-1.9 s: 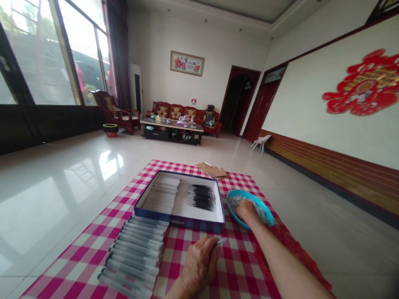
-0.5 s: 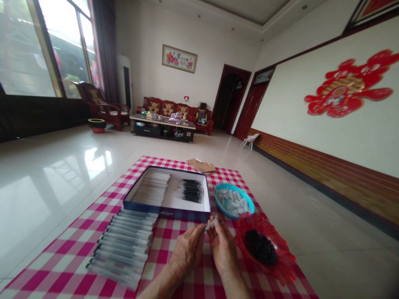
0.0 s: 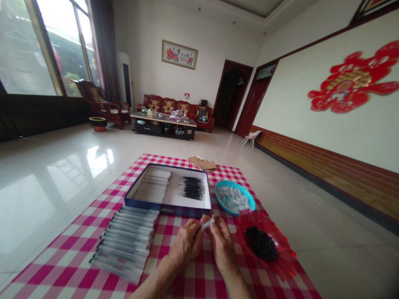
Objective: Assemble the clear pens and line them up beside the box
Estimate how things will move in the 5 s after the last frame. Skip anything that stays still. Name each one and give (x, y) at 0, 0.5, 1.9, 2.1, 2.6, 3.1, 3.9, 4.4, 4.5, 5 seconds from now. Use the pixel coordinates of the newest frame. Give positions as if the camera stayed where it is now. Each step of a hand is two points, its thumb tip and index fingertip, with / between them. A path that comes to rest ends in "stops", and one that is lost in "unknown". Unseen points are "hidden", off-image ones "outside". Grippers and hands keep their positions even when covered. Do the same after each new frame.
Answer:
clear pen: (202, 228) (200, 229) (197, 231) (197, 231) (199, 231) (173, 217) hidden hidden hidden hidden
clear pen cap: (208, 223) (206, 225) (204, 228) (203, 228) (205, 228) (182, 213) hidden hidden hidden hidden
left hand: (202, 228)/(205, 234) (199, 229)/(201, 237) (196, 237)/(201, 237) (197, 238)/(202, 235) (198, 234)/(200, 234) (172, 221)/(174, 223) (150, 191)/(150, 195) (162, 186)/(162, 181) (162, 186)/(162, 181) (178, 192)/(178, 191)
right hand: (214, 223)/(212, 217) (210, 222)/(208, 216) (207, 225)/(206, 225) (206, 226)/(206, 225) (211, 223)/(207, 222) (215, 222)/(209, 221) (212, 225)/(205, 224) stops

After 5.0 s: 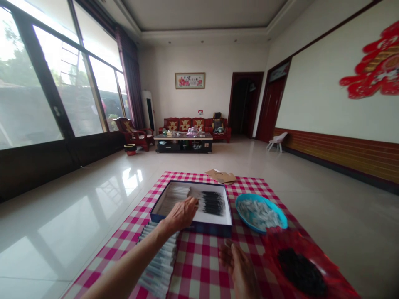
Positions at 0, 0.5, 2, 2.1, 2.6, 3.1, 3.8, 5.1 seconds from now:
clear pen: (195, 200) (214, 233) (197, 222) (201, 222) (216, 238) (216, 237) (203, 247) (213, 242)
black ink refill: hidden hidden (208, 205) (212, 205) (237, 228) (236, 227) (217, 234) hidden
left hand: (195, 207)/(196, 206) (212, 239)/(215, 234) (197, 224)/(201, 222) (201, 226)/(203, 219) (217, 241)/(222, 232) (217, 240)/(221, 232) (216, 238)/(219, 235) (220, 243)/(226, 238)
right hand: (233, 243)/(226, 243) (233, 242)/(232, 240) (208, 205)/(206, 206) (210, 201)/(209, 199) (242, 221)/(259, 210) (237, 224)/(245, 216) (222, 232)/(216, 234) (239, 235)/(238, 232)

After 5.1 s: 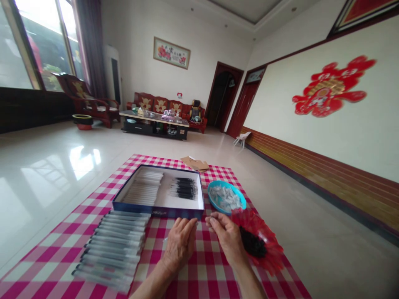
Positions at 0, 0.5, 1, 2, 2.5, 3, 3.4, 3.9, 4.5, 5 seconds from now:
small black pen tip: (208, 218) (200, 222) (199, 221) (200, 225) hidden hidden hidden hidden hidden hidden
left hand: (193, 227)/(199, 221) (194, 227)/(199, 228) (193, 226)/(199, 221) (194, 228)/(198, 230) (196, 230)/(199, 233) (195, 230)/(198, 232) (195, 232)/(198, 234) (198, 232)/(202, 232) (187, 217)/(190, 220) (188, 216)/(188, 210)
right hand: (212, 219)/(211, 216) (202, 225)/(201, 220) (201, 224)/(199, 220) (205, 226)/(201, 226) (205, 225)/(201, 234) (205, 225)/(201, 234) (204, 226)/(201, 234) (206, 226)/(201, 235) (208, 225)/(204, 237) (221, 206)/(216, 205)

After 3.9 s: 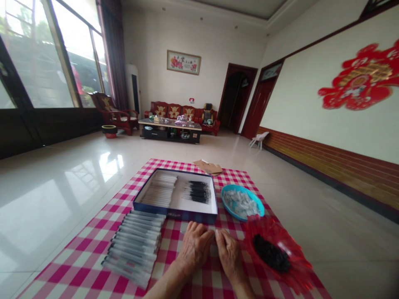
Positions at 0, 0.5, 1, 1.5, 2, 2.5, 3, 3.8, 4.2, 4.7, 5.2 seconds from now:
clear pen: (201, 233) (200, 224) (197, 226) (204, 222) (204, 224) (209, 228) (206, 231) (205, 232) (204, 232) (207, 234) (148, 217)
clear pen cap: hidden hidden hidden hidden (229, 203) (218, 223) (214, 227) (211, 229) (210, 229) (217, 230) (161, 219)
left hand: (211, 236)/(215, 237) (200, 220)/(204, 224) (201, 220)/(201, 213) (205, 222)/(211, 220) (204, 223)/(208, 217) (209, 233)/(214, 225) (210, 232)/(213, 234) (205, 233)/(209, 240) (203, 238)/(209, 229) (209, 238)/(211, 234) (153, 216)/(157, 217)
right hand: (219, 231)/(215, 240) (221, 230)/(218, 242) (235, 211)/(229, 209) (244, 194)/(244, 200) (228, 205)/(226, 199) (222, 223)/(222, 218) (217, 227)/(215, 222) (216, 225)/(213, 221) (214, 226)/(212, 223) (225, 226)/(214, 225) (220, 227)/(215, 224)

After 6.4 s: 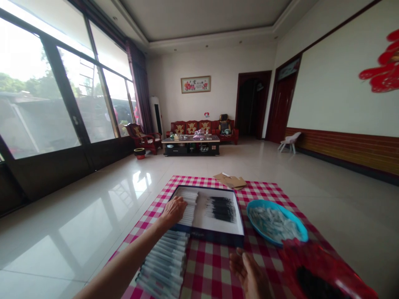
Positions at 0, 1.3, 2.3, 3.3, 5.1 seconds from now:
clear pen barrel: hidden (213, 233) (208, 229) (221, 241) (225, 245)
black ink refill: hidden hidden (217, 216) (247, 221) hidden
left hand: (185, 206)/(185, 210) (213, 234)/(217, 231) (208, 232)/(211, 228) (222, 245)/(227, 236) (224, 248)/(228, 239)
right hand: (244, 253)/(239, 250) (244, 243)/(242, 237) (221, 220)/(219, 221) (242, 223)/(258, 206) (271, 218)/(273, 216)

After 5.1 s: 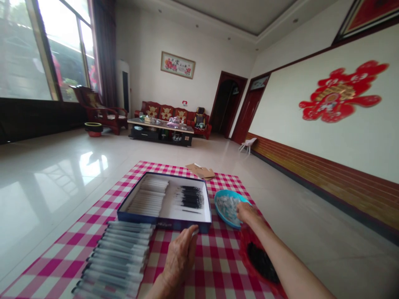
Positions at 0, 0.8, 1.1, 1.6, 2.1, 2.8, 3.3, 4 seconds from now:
left hand: (193, 237)/(197, 228) (197, 238)/(201, 233) (197, 239)/(201, 237) (197, 240)/(199, 242) (197, 241)/(200, 251) (197, 241)/(200, 250) (198, 240)/(202, 239) (198, 240)/(200, 233)
right hand: (233, 205)/(235, 204) (212, 228)/(208, 222) (210, 231)/(206, 225) (209, 233)/(204, 227) (209, 233)/(206, 226) (209, 233)/(206, 227) (217, 228)/(216, 222) (253, 227)/(249, 225)

